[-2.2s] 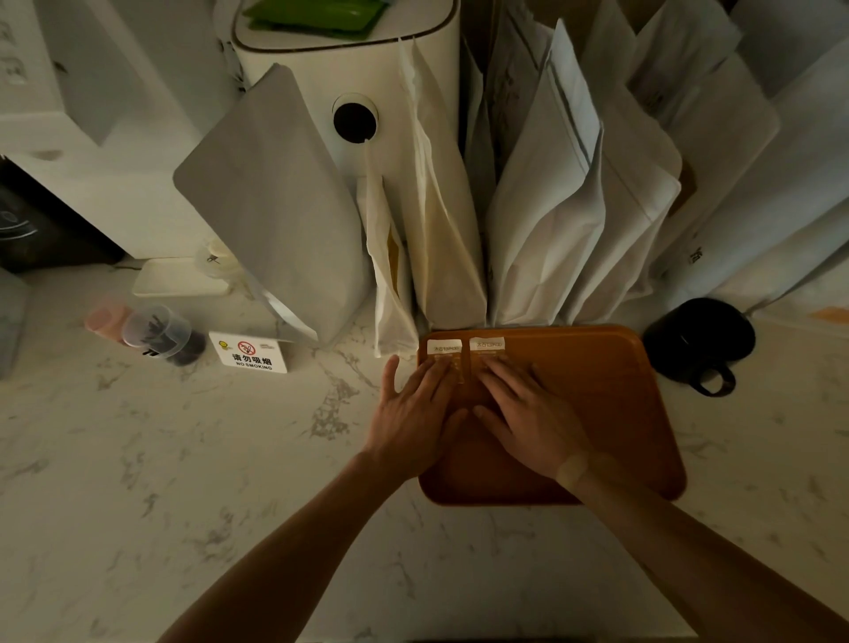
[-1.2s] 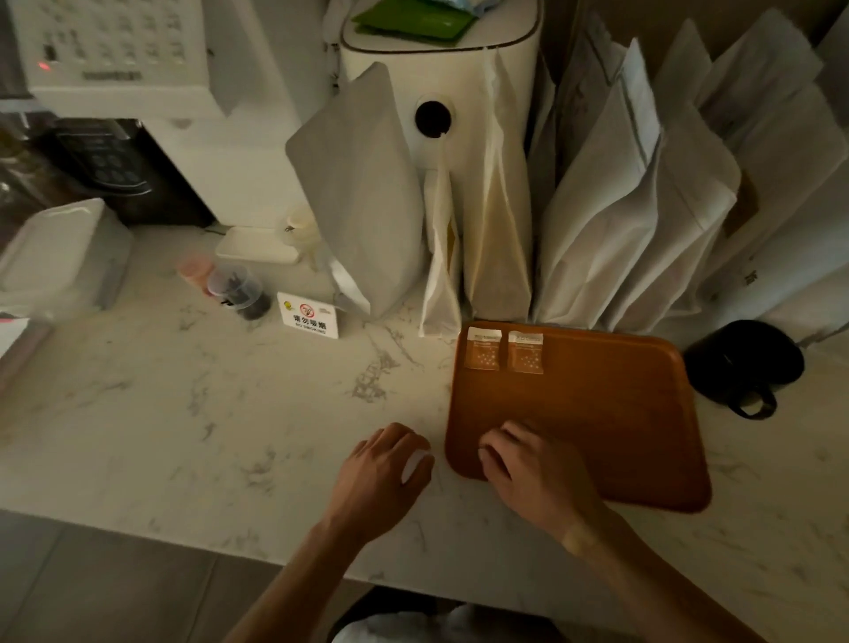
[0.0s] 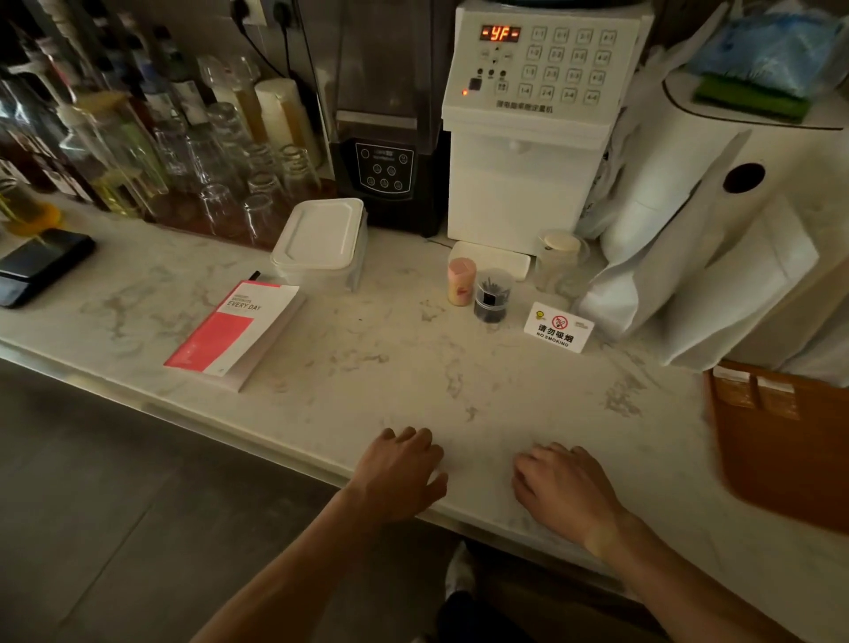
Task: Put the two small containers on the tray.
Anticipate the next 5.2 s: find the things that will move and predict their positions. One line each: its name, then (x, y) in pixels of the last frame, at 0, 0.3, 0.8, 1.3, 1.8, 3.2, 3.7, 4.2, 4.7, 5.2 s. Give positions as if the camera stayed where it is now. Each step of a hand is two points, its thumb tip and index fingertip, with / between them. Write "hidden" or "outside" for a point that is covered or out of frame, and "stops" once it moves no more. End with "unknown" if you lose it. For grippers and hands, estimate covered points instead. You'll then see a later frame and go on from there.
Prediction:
pink-lidded toothpick container: (460, 281) (460, 281) (460, 281) (460, 281) (461, 275) (471, 376) (638, 477) (738, 512) (732, 463) (808, 457)
clear container with dark contents: (492, 296) (492, 296) (492, 296) (492, 296) (489, 294) (520, 423) (711, 551) (809, 587) (811, 522) outside
left hand: (447, 470)/(431, 458) (444, 417)/(433, 406) (437, 340)/(431, 325) (451, 305)/(449, 269) (467, 302)/(461, 269) (468, 410)/(481, 368) (617, 504)/(621, 447) (737, 557)/(721, 489) (729, 503)/(721, 447) (809, 498)/(784, 429)
right hand: (512, 470)/(519, 475) (513, 416)/(521, 422) (501, 361)/(518, 361) (484, 306)/(511, 266) (480, 311)/(499, 271) (491, 435)/(544, 395) (649, 549)/(714, 500) (766, 598)/(835, 549) (768, 532)/(832, 487) outside

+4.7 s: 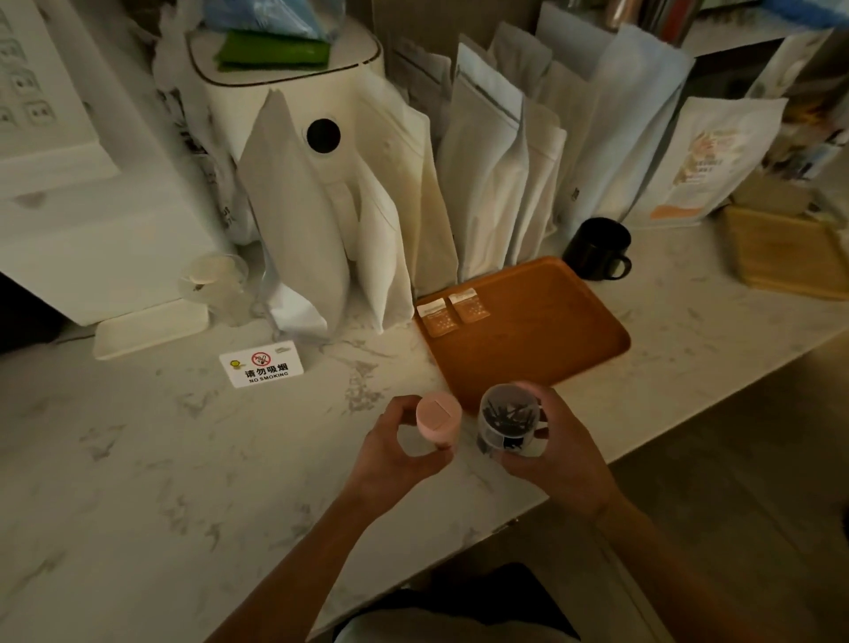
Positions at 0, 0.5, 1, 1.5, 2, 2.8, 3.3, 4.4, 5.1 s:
pink-lidded toothpick container: (439, 420) (486, 366) (522, 330) (505, 280) (507, 278) (518, 269) (517, 271) stops
clear container with dark contents: (509, 420) (546, 346) (575, 311) (548, 275) (543, 268) (544, 263) (553, 261) stops
left hand: (456, 452)/(432, 403) (507, 392)/(470, 346) (551, 339)/(517, 318) (525, 291)/(499, 271) (528, 286)/(495, 267) (538, 305)/(517, 257) (534, 312)/(518, 258) (539, 315)/(511, 303) (515, 419)/(500, 418)
right hand: (492, 450)/(509, 382) (538, 378)/(544, 313) (575, 339)/(570, 281) (545, 292)/(547, 253) (538, 285)/(542, 244) (562, 297)/(555, 252) (571, 294)/(562, 253) (583, 316)/(575, 301) (554, 382)/(558, 386)

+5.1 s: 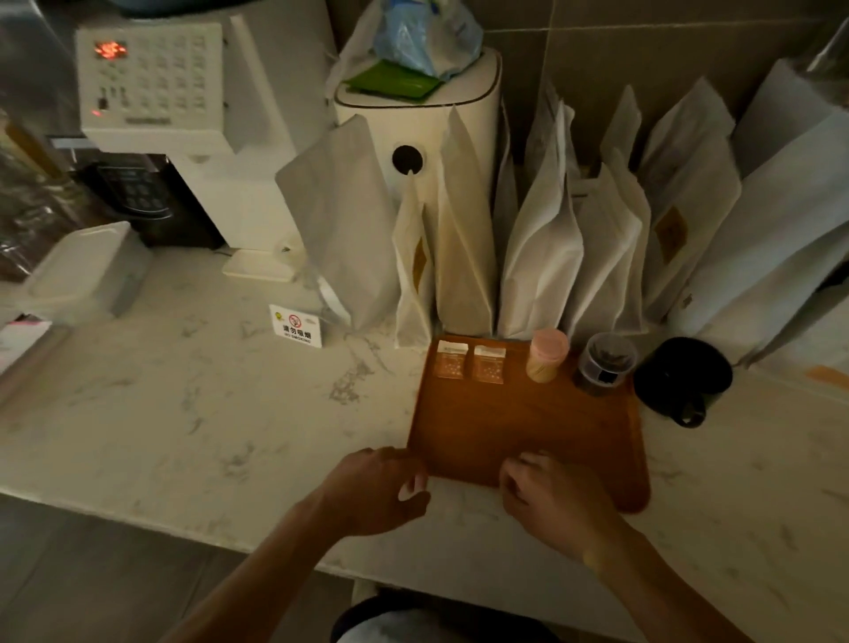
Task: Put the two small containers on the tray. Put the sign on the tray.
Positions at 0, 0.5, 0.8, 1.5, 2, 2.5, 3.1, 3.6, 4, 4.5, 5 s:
white no-smoking sign: (296, 326) (296, 326) (296, 326) (298, 326) (293, 329) (326, 369) (412, 407) (452, 402) (460, 411) stops
left hand: (431, 491)/(427, 482) (272, 442)/(280, 427) (249, 412)/(261, 397) (281, 338)/(284, 306) (280, 342)/(274, 319) (312, 391)/(303, 367) (391, 421)/(384, 393) (427, 409)/(426, 379) (433, 417)/(434, 385) (430, 420)/(434, 390) (426, 421)/(430, 389)
right hand: (497, 483)/(504, 491) (342, 449)/(351, 446) (324, 431)/(331, 402) (321, 429)/(336, 394) (321, 428)/(337, 395) (332, 469)/(344, 429) (351, 518)/(353, 468) stops

